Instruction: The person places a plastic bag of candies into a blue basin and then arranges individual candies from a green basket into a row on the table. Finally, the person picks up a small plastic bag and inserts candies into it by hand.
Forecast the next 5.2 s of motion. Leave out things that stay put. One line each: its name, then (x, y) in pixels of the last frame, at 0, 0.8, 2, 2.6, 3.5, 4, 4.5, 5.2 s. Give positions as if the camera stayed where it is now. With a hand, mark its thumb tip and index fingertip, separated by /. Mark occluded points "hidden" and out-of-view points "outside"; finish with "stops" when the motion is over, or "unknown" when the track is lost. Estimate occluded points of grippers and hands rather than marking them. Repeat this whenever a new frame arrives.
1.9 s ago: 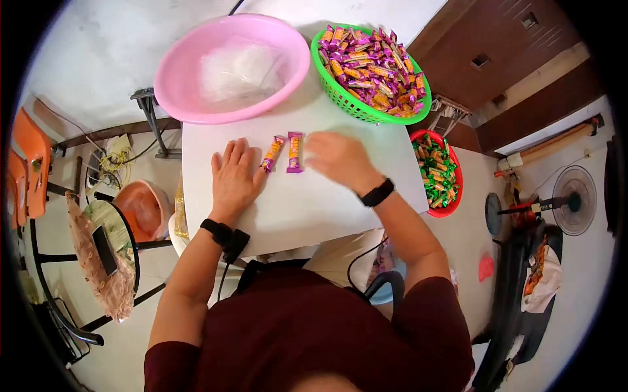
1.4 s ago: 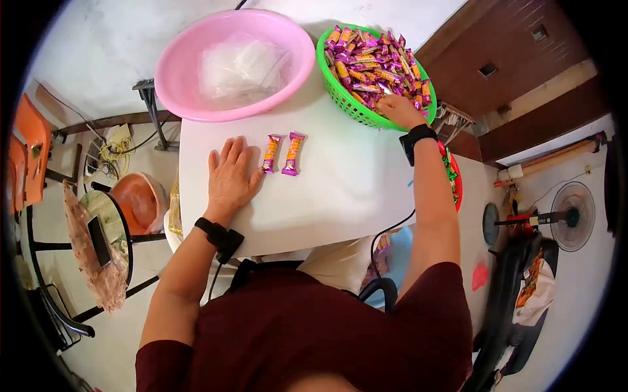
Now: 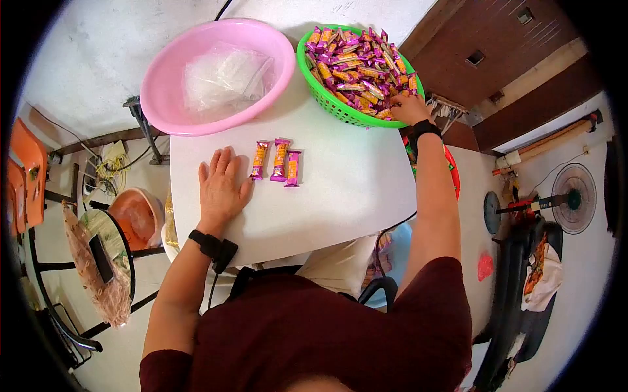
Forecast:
purple and orange wrapped candy: hidden hidden (355, 128) (318, 169) stops
right hand: (394, 111)/(394, 106) (309, 201)/(305, 182) (366, 129)/(371, 124) (360, 135)/(366, 136) (386, 88)/(384, 85) (337, 172)/(336, 170) (391, 107)/(393, 102) (401, 115)/(408, 114)

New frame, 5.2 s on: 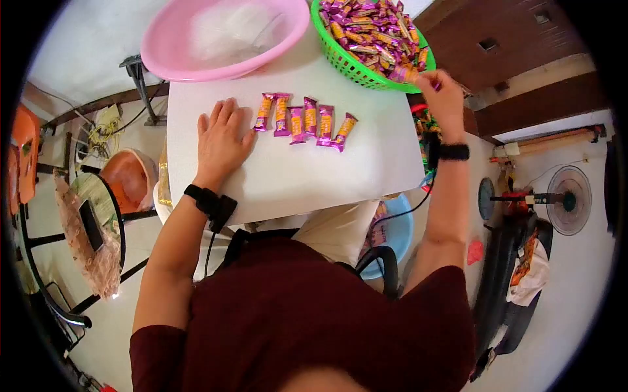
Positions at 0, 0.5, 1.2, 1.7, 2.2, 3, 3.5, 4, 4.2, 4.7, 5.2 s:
purple and orange wrapped candy: (264, 112) (264, 112) (264, 112) (264, 112) (264, 112) (264, 112) (267, 110) (258, 108) (248, 111) (240, 125) (244, 119)
purple and orange wrapped candy: (281, 114) (281, 114) (281, 114) (281, 114) (281, 114) (281, 114) (281, 114) (274, 111) (265, 114) (258, 127) (258, 122)
purple and orange wrapped candy: (296, 124) (296, 124) (296, 124) (296, 124) (296, 124) (296, 124) (296, 124) (296, 124) (297, 130) (283, 146) (280, 130)
purple and orange wrapped candy: (413, 78) (359, 155) (359, 155) (359, 155) (359, 155) (356, 132) stops
purple and orange wrapped candy: hidden hidden hidden (381, 144) (373, 158) (371, 133) stops
left hand: (248, 132)/(240, 109) (248, 132)/(240, 109) (249, 133)/(240, 110) (249, 132)/(239, 109) (248, 132)/(240, 109) (226, 142)/(227, 133) (262, 130)/(266, 115) (271, 149)/(272, 129) (262, 154)/(265, 133) (243, 165)/(243, 142) (241, 151)/(244, 127)
right hand: (417, 79)/(422, 80) (369, 136)/(376, 140) (376, 62)/(381, 58) (384, 158)/(388, 153) (370, 181)/(383, 159) (344, 160)/(352, 137) (317, 146)/(317, 136) (303, 116)/(306, 112) (292, 121)/(299, 115) (290, 138)/(280, 115) (286, 138)/(294, 130)

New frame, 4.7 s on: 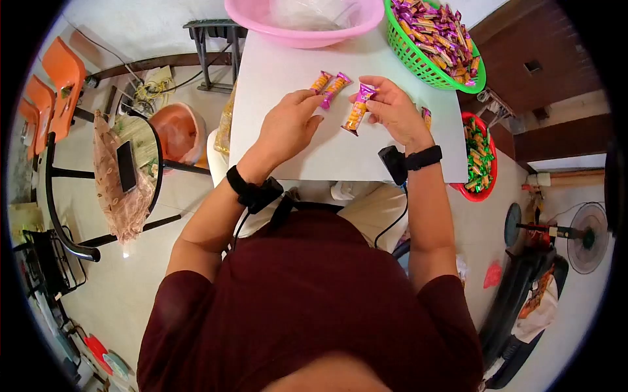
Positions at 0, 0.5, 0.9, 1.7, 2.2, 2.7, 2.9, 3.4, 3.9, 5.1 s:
purple and orange wrapped candy: (358, 109) (350, 100) (338, 99) stops
purple and orange wrapped candy: (381, 94) (381, 94) (381, 94) (369, 95) (359, 108) (350, 99) stops
purple and orange wrapped candy: (392, 104) (392, 104) (392, 104) (392, 104) (392, 104) (392, 104) (392, 108) (379, 102) (380, 95) (365, 100)
left hand: (317, 119)/(321, 98) (312, 110)/(320, 89) (308, 124)/(316, 94) (310, 138)/(310, 115) stops
right hand: (365, 102)/(358, 82) (354, 109)/(361, 103) (347, 98)/(356, 97) (374, 104)/(383, 100) (373, 130)/(376, 125) (354, 113)/(356, 103) (393, 110)/(398, 105) (378, 111)/(384, 104) (385, 101)/(379, 93) (431, 111)/(433, 112)

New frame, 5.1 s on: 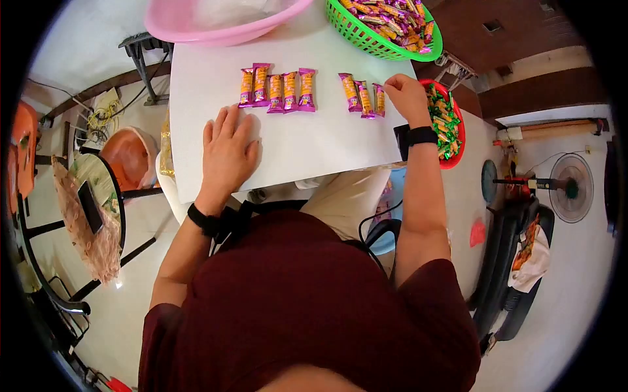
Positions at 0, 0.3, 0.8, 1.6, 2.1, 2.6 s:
purple and orange wrapped candy: (350, 91) (350, 91) (347, 91) (316, 89) stops
purple and orange wrapped candy: (365, 99) (365, 99) (365, 99) (365, 100) (329, 93) (331, 88)
right hand: (384, 87)/(386, 87) (384, 96)/(388, 96) (348, 91)/(352, 88) (358, 80)/(370, 78) (337, 92)/(326, 89) (371, 88)/(363, 83)

